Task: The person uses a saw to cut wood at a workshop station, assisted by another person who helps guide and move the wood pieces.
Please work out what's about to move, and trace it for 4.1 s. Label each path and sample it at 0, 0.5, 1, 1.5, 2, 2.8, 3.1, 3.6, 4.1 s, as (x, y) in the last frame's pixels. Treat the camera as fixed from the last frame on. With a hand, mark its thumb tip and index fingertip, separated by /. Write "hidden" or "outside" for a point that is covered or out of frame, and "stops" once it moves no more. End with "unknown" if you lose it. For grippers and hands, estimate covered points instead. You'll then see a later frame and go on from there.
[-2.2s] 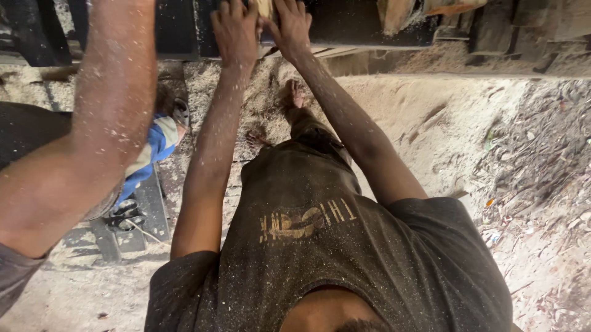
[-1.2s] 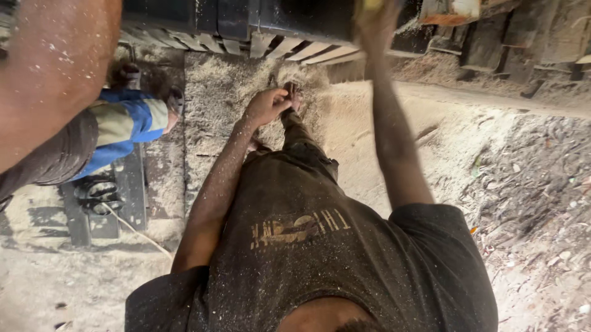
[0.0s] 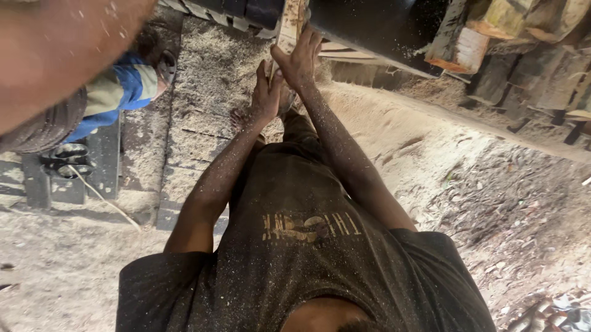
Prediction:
narrow pale wood plank: (291, 26) (298, 29) (311, 21) (312, 2) (392, 52) (315, 74) (305, 73) (293, 51) (297, 46)
left hand: (276, 75)/(263, 62) (288, 72)/(273, 56) (298, 51)/(291, 37) outside (319, 107)/(310, 101) (299, 118)/(289, 104) (301, 130)/(286, 97) (299, 96)/(276, 70) (306, 78)/(282, 55)
right hand: (275, 50)/(311, 22) (290, 46)/(317, 23) (305, 41)/(325, 26) outside (381, 64)/(403, 47) (298, 92)/(312, 82) (286, 101)/(292, 95) (280, 63)/(288, 58) (288, 50)/(305, 32)

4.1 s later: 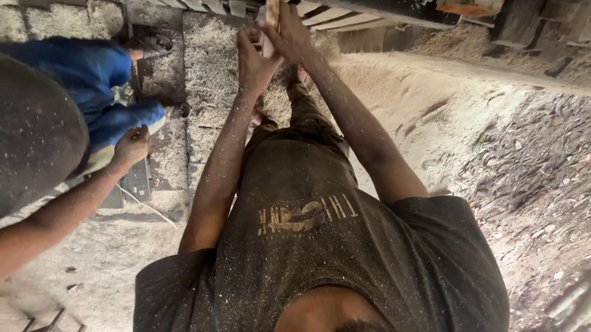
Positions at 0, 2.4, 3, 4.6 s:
narrow pale wood plank: (272, 20) outside (309, 70) (279, 14)
left hand: (286, 54)/(256, 33) (292, 100)/(288, 94) (283, 82)/(307, 99) (289, 23)/(264, 21)
right hand: (264, 27)/(279, 4) outside (328, 79)/(329, 64) outside

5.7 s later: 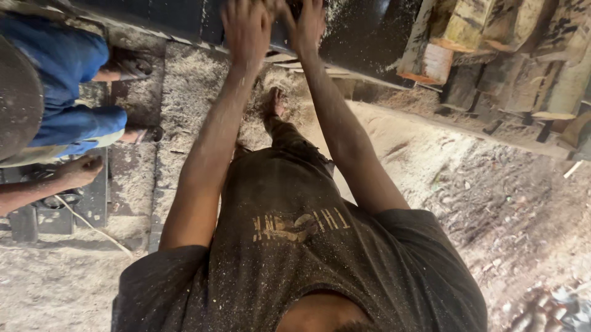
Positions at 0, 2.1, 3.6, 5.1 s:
pair of long dark guide bars: (211, 20) (211, 20) (252, 84) (175, 59)
right hand: (281, 11)/outside (262, 21)/(268, 27) (259, 114)/(268, 107) (193, 49)/(204, 38)

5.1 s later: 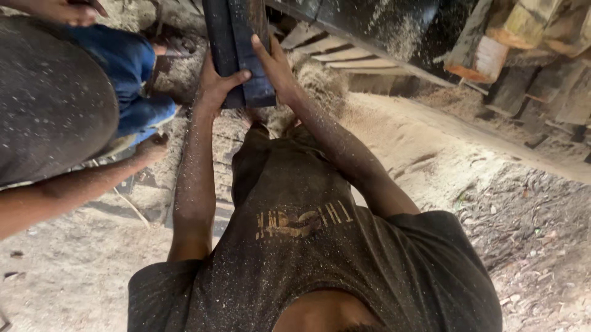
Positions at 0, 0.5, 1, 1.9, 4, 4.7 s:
pair of long dark guide bars: (240, 48) (263, 15) (290, 19) (327, 67) outside outside
thick yellowish log slab: (526, 20) (526, 20) (526, 20) (526, 20) hidden outside
left hand: (249, 71)/(226, 40) (271, 72)/(256, 49) (292, 77)/(278, 56) (303, 94)/(284, 83) (266, 134)/(257, 129) (283, 150)/(278, 149)
right hand: (257, 40)/(265, 32) outside unknown

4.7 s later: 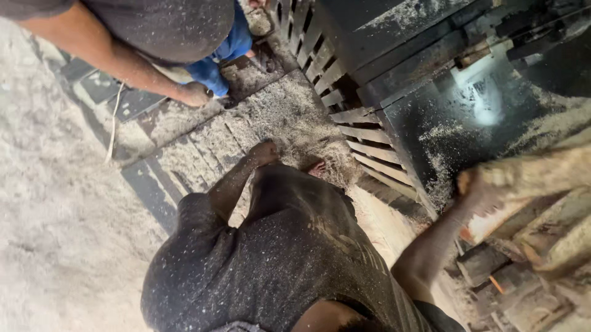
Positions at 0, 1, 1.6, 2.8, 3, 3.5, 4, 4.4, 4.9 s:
thick yellowish log slab: (536, 173) (390, 151) (379, 150) (356, 125) (359, 123) (354, 124) (360, 124) (350, 125) (346, 127)
left hand: (282, 156)/(278, 153) (372, 161)/(369, 159) (342, 143)/(353, 127) (344, 115)/(335, 105) (342, 115)/(336, 108) (349, 111)/(344, 101) (347, 116)/(350, 100) (346, 114)/(350, 99) (349, 111)/(348, 99)
right hand: (465, 162)/(503, 173) (383, 165)/(401, 170) (377, 159)/(395, 148) (356, 130)/(371, 138) (353, 129)/(370, 140) (365, 124)/(380, 129) (366, 129)/(376, 135) (367, 128)/(379, 133) (371, 125)/(383, 132)

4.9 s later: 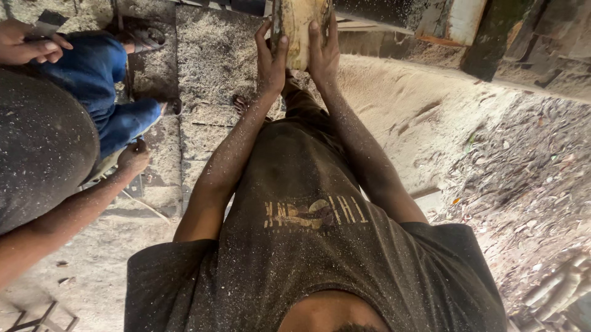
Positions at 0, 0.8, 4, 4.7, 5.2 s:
thick yellowish log slab: (301, 31) (310, 12) outside hidden hidden
left hand: (283, 41)/(269, 24) (282, 41)/(274, 21) (229, 125)/(226, 117) (232, 125)/(225, 113) (235, 128)/(229, 119)
right hand: (316, 27)/(336, 10) (332, 1)/outside outside (360, 4)/outside (417, 2)/outside

